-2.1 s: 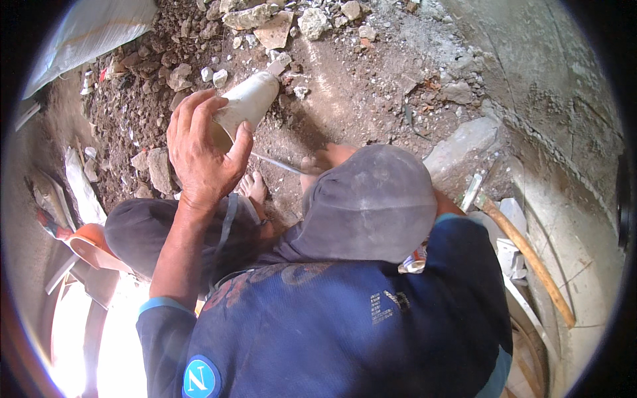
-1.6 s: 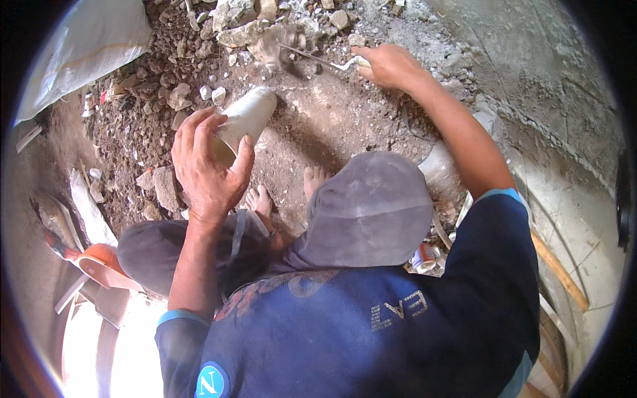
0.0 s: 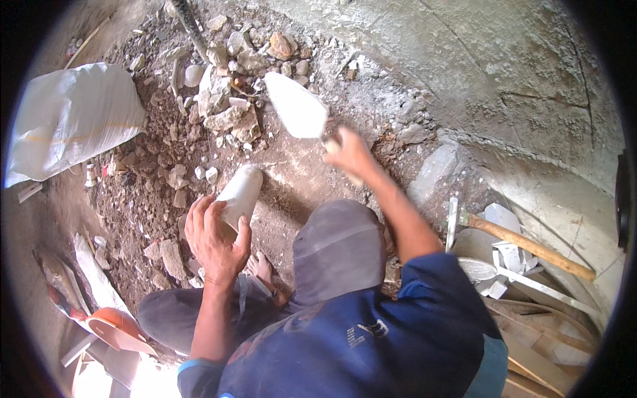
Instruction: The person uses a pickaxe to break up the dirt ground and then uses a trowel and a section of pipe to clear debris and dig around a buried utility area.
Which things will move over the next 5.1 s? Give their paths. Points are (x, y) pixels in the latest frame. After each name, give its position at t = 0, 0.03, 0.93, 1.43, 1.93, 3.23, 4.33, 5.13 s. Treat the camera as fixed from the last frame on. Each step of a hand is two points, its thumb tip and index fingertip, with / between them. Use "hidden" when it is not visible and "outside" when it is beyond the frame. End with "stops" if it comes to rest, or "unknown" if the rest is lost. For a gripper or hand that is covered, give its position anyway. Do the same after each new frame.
metal trowel with cream handle: (311, 119) (322, 124) (303, 111) (338, 118) (347, 137) (373, 121) (390, 105) (330, 169)
right hand: (328, 151)/(334, 140) (333, 164)/(341, 154) (289, 146)/(294, 138) (324, 151)/(330, 144) (320, 157)/(322, 153) (344, 136)/(347, 135) (389, 135)/(389, 135) (330, 195)/(335, 186)

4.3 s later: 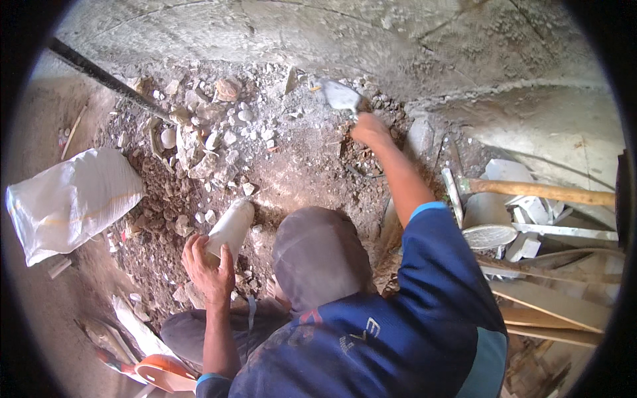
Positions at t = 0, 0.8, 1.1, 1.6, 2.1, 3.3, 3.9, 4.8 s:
metal trowel with cream handle: (350, 101) (317, 180) (328, 133) (292, 143) (222, 151) (263, 117) (238, 120) (190, 127)
right hand: (359, 131)/(361, 130) (322, 205)/(326, 195) (314, 157)/(321, 158) (282, 167)/(288, 165) (226, 184)/(231, 180) (270, 149)/(273, 145) (249, 150)/(252, 146) (206, 154)/(209, 150)

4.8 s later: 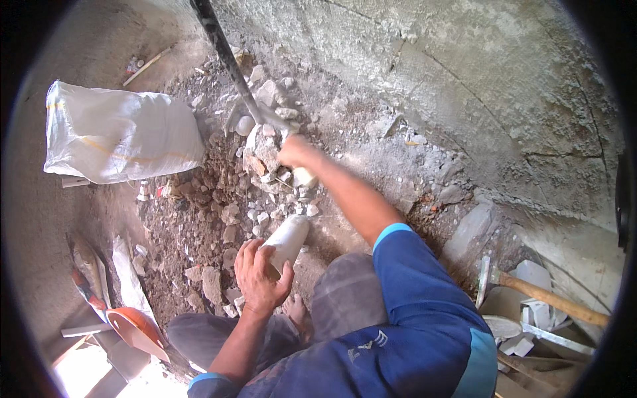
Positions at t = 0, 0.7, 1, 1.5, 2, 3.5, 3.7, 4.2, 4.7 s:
metal trowel with cream handle: (280, 124) (345, 146) (367, 152) (321, 148) (355, 168) (233, 183) stops
pickaxe with wooden handle: (547, 298) (547, 298) (547, 298) (547, 298) (547, 298) (559, 303) (558, 304) (576, 327) outside
left hand: (286, 264)/(272, 248) (287, 264)/(273, 248) (287, 263)/(273, 248) (282, 263)/(267, 248) (282, 262)/(268, 248) (273, 256)/(260, 241) (270, 255)/(258, 239) (278, 256)/(264, 240) (285, 395)/(266, 377)
right hand: (286, 158)/(289, 154) (346, 180)/(350, 177) (364, 185)/(367, 181) (330, 180)/(333, 172) (348, 199)/(353, 192) (551, 311)/(559, 299) (551, 307)/(555, 300) (565, 330)/(568, 321) outside/(468, 397)

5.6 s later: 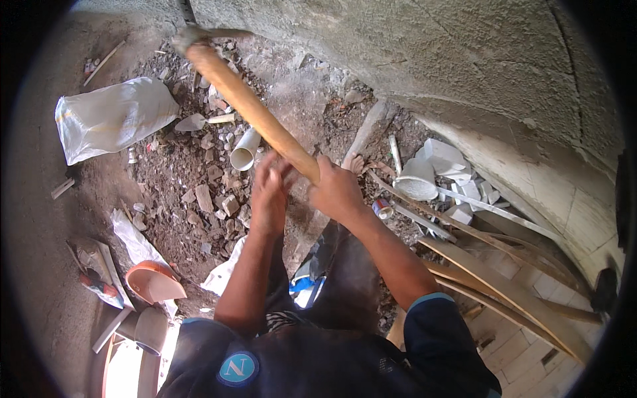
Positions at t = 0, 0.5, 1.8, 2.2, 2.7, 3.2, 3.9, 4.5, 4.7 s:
pickaxe with wooden handle: (279, 137) (321, 100) (304, 88) (316, 101) (321, 102) (319, 87) (320, 100) (317, 92) (319, 97)
left hand: (273, 171)/(278, 153) (304, 110)/(288, 108) (319, 105)/(316, 104) (332, 122)/(330, 122) (327, 117)/(327, 119) (322, 96)/(322, 98) (331, 115)/(332, 117) (322, 109)/(321, 110) (330, 123)/(328, 122)
right hand: (314, 185)/(321, 166) (356, 152)/(358, 138) (343, 139)/(346, 131) (356, 160)/(360, 153) (356, 158)/(359, 152) (348, 135)/(351, 131) (360, 154)/(365, 148) (347, 147)/(351, 143) (354, 163)/(359, 157)

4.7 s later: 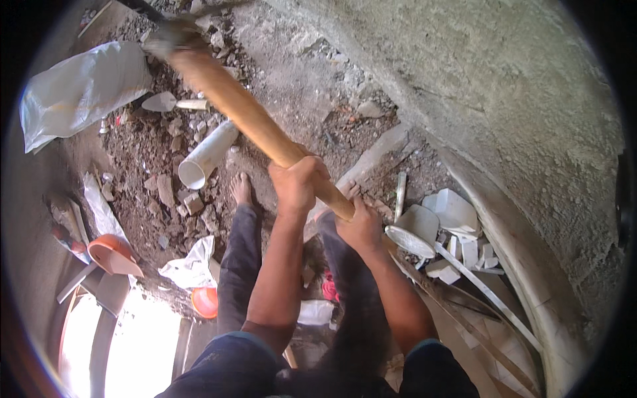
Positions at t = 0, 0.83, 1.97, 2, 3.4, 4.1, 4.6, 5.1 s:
pickaxe with wooden handle: (276, 144) (282, 117) (329, 186) (321, 188) (310, 156) (363, 160) (319, 157) (298, 178)
left hand: (312, 163)/(309, 160) (310, 117)/(307, 116) (350, 190)/(347, 189) (344, 195)/(341, 192) (338, 156)/(337, 153) (373, 171)/(371, 175) (345, 163)/(344, 161) (320, 177)/(319, 175)
right hand: (339, 217)/(348, 210) (336, 175)/(344, 169) (373, 249)/(382, 241) (371, 249)/(380, 240) (371, 206)/(378, 200) (385, 229)/(390, 223) (372, 213)/(379, 208) (363, 227)/(371, 216)

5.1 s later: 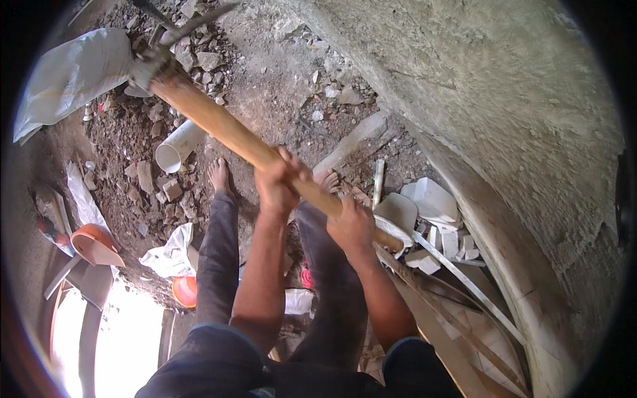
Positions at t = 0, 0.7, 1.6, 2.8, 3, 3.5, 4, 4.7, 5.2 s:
pickaxe with wooden handle: (269, 161) (296, 132) (331, 202) (283, 210) (279, 228) (246, 254) (231, 286) (237, 302) (252, 306)
left hand: (289, 160)/(288, 158) (316, 134)/(315, 134) (341, 200)/(342, 198) (299, 182)/(291, 182) (260, 236)/(264, 230) (195, 346)/(194, 306) (129, 339)/(128, 322) (125, 351)/(120, 336) (112, 338)/(107, 322)
right hand: (336, 211)/(343, 200) (346, 197)/(352, 190) (364, 255)/(372, 243) (270, 255)/(278, 242) (261, 243)/(263, 239) (242, 232)/(245, 230) (264, 243)/(268, 242) (299, 246)/(302, 241) (319, 260)/(322, 253)

